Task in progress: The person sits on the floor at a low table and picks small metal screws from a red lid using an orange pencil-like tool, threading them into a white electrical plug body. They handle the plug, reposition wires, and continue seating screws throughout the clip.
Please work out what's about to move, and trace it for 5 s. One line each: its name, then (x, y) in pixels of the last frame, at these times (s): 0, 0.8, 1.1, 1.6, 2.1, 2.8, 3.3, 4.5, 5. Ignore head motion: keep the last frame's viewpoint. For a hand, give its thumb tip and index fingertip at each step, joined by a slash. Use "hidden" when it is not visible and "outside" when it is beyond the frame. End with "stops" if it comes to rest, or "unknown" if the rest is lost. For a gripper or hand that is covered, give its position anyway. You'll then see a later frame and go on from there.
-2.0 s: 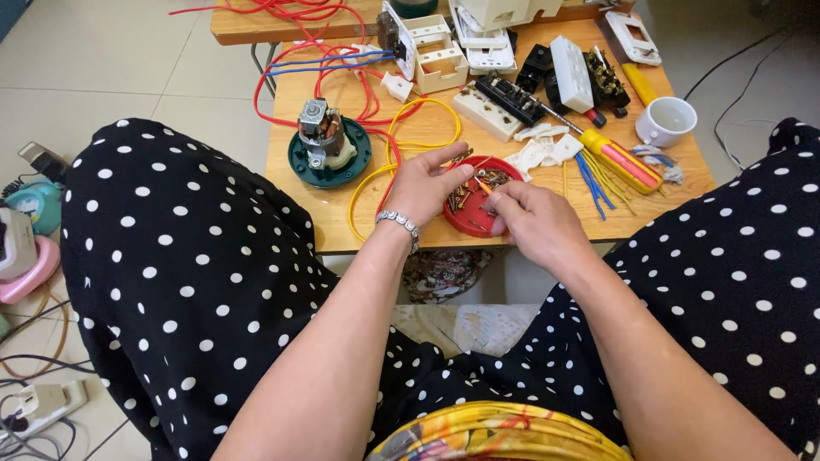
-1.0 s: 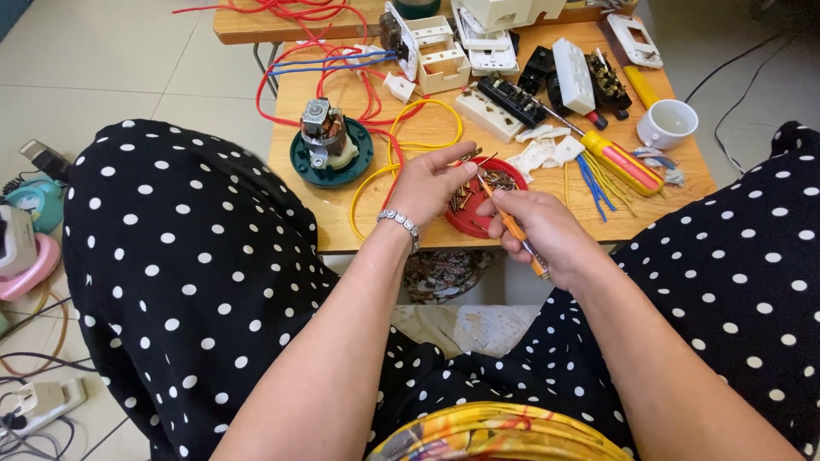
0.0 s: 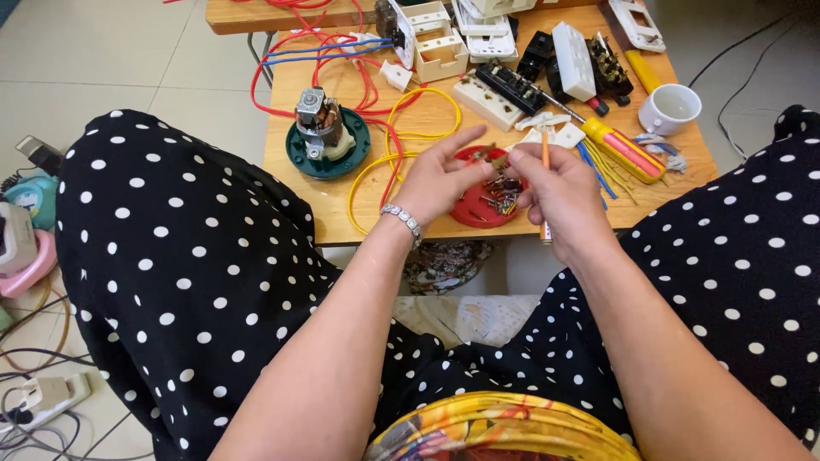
small orange screwdriver: (546, 173) (531, 162) stops

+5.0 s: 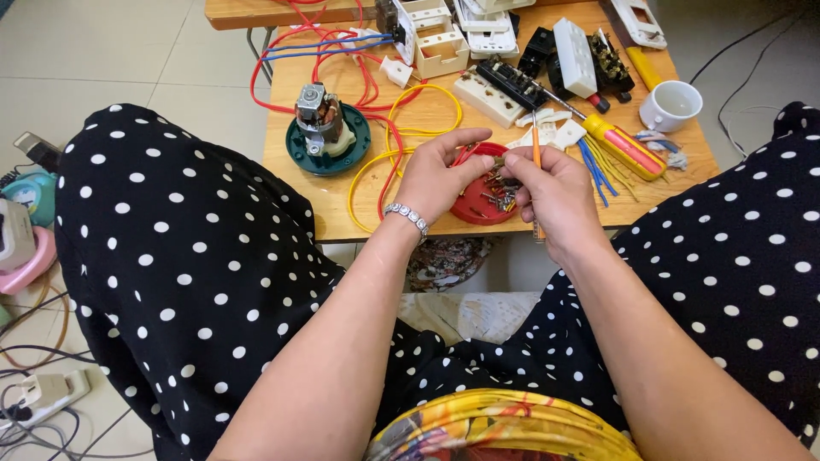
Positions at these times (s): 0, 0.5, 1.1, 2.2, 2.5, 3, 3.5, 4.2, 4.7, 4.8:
small orange screwdriver: (537, 160) (538, 158) (534, 161) (505, 165) (498, 162) (483, 161) (494, 156) (476, 158) stops
brass plug pin: (498, 160) (500, 161) (494, 166) (447, 124) (451, 119) (461, 124) (459, 120) (463, 126) stops
red motor cord: (398, 149) (398, 147) (399, 144) (391, 127) stops
left hand: (491, 167)/(490, 131) (492, 164)/(490, 130) (489, 173)/(488, 134) (446, 136)/(442, 124) (441, 130)/(439, 121) (442, 138)/(447, 126) (447, 139)/(446, 127) (452, 144)/(450, 130) (455, 147)/(456, 131) (455, 148)/(457, 132)
right hand: (512, 160)/(508, 158) (510, 158)/(509, 158) (502, 167)/(506, 162) (496, 186)/(496, 161) (492, 183)/(495, 152) (491, 180)/(485, 157) (498, 175)/(494, 157) (490, 180)/(482, 162) stops

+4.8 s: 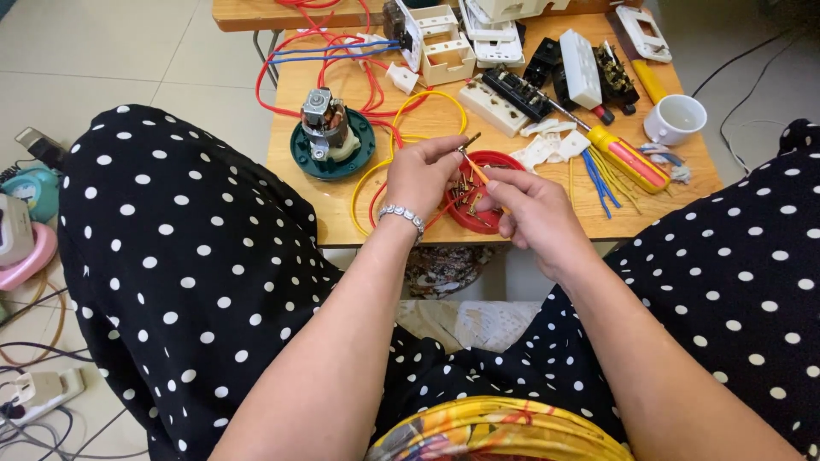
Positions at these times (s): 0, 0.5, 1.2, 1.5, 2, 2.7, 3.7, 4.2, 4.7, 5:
small orange screwdriver: (479, 172) (484, 179) (490, 178) (505, 186) (498, 183) (494, 176) (484, 170) stops
right hand: (494, 186)/(489, 173) (496, 200)/(489, 181) (498, 196)/(495, 178) (500, 203)/(498, 177) (497, 200)/(492, 176) (506, 196)/(497, 174) (499, 184)/(491, 194) (498, 190)/(491, 194) (492, 193)/(489, 193) (499, 183)/(481, 196)

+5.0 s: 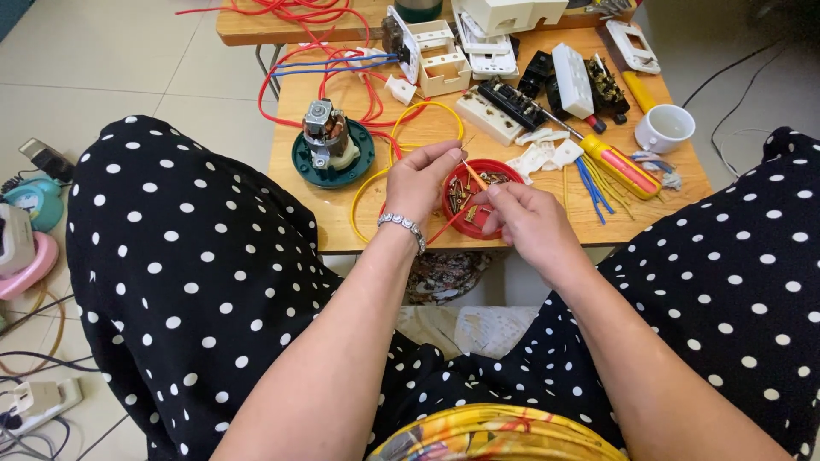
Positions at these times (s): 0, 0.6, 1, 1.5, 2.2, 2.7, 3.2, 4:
small orange screwdriver: (480, 183) (484, 186) (481, 181) (486, 186) (479, 181) (505, 167) (501, 169) (500, 186)
brass plug pin: (468, 146) (472, 142) (472, 144) (474, 143) (468, 147) (451, 154) hidden hidden
left hand: (460, 153)/(456, 145) (463, 152)/(459, 144) (465, 153)/(460, 145) (465, 153)/(462, 144) (467, 151)/(460, 144) (450, 166)/(447, 148) (460, 194)/(465, 168) (447, 163)/(447, 140)
right hand: (495, 192)/(478, 205) (496, 190)/(477, 199) (489, 193)/(482, 197) (483, 198)/(484, 197) (484, 194)/(481, 197) (506, 180)/(504, 185) (501, 183)/(498, 187) (484, 200)/(485, 203)

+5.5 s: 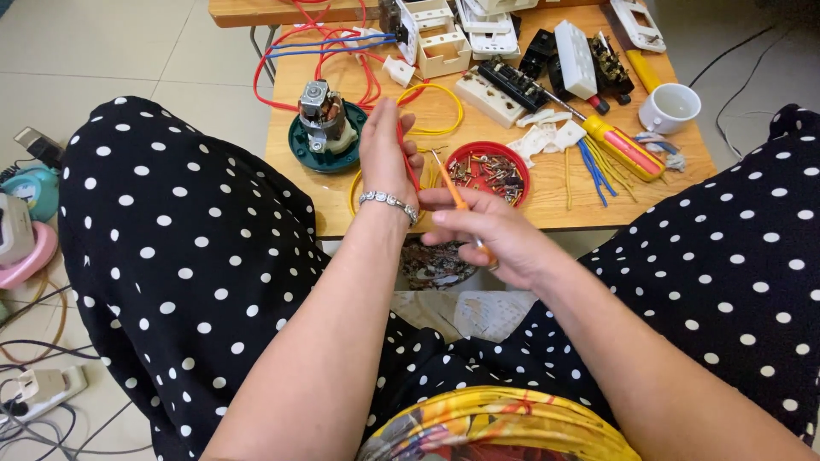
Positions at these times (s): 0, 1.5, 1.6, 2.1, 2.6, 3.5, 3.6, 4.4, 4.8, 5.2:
small orange screwdriver: (459, 201) (514, 156) (516, 153) (509, 92) (505, 63) (513, 68) (514, 69) (512, 83) (508, 86) (495, 81)
red motor cord: (405, 154) (466, 117) (462, 90) stops
white socket with blue wires: (400, 29) (400, 29) (400, 29) (400, 29) (400, 29) (432, 31) (437, 21) (446, 81) (446, 70) (450, 60)
white plug with red cord: (369, 37) (369, 37) (369, 37) (369, 37) (369, 37) (388, 18) (395, 4) (437, 83) (436, 76) (429, 89)
left hand: (389, 98)/(384, 101) (440, 158)/(447, 156) (444, 140)/(447, 139) (389, 35)/(357, 13) (360, 8)/outside (392, 15)/(372, 7) (395, 4)/outside (414, 111)/(418, 95) (396, 84)/(408, 60) (401, 96)/(424, 102)
right hand: (438, 217)/(424, 200) (490, 150)/(482, 139) (491, 149)/(484, 137) (489, 102)/(476, 96) (488, 74)/(475, 76) (491, 79)/(484, 78) (493, 80)/(487, 79) (488, 99)/(486, 95) (486, 100)/(483, 98) (474, 97)/(470, 90)

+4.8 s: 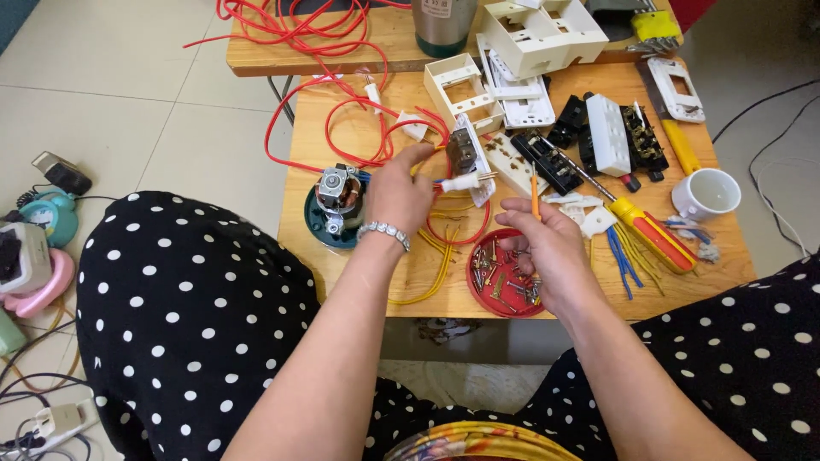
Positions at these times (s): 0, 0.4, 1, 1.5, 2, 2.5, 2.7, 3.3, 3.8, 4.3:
small orange screwdriver: (536, 200) (523, 199) (513, 214) (505, 224) (503, 223) (531, 218) (541, 219) (580, 223) (566, 220) (527, 227)
white socket with blue wires: (470, 156) (477, 167) (482, 162) (479, 164) (483, 165) (493, 196) stops
white plug with red cord: (413, 125) (413, 125) (413, 125) (413, 125) (392, 89) (446, 239) (449, 228) (450, 217) (445, 195) (461, 189)
white plug with red cord: (461, 183) (455, 211) (460, 222) (460, 222) (460, 222) (460, 222) (460, 222) (460, 222) (460, 222) hidden
white plug with red cord: (374, 96) (374, 96) (374, 96) (352, 92) (355, 33) (479, 231) (491, 227) stops
left hand: (420, 180)/(433, 151) (424, 194)/(448, 200) (428, 153)/(426, 157) (375, 113)/(356, 84) (368, 68)/(361, 67) (445, 220)/(449, 199) (441, 209)/(446, 167) (426, 225)/(431, 210) (446, 212)/(437, 185) (451, 184)/(450, 187)
right hand: (512, 215)/(508, 204) (501, 216)/(497, 200) (489, 227)/(485, 200) (487, 238)/(477, 216) (484, 239)/(474, 212) (501, 238)/(498, 221) (513, 245)/(511, 226) (556, 245)/(564, 231) (555, 244)/(551, 229) (522, 253)/(523, 224)

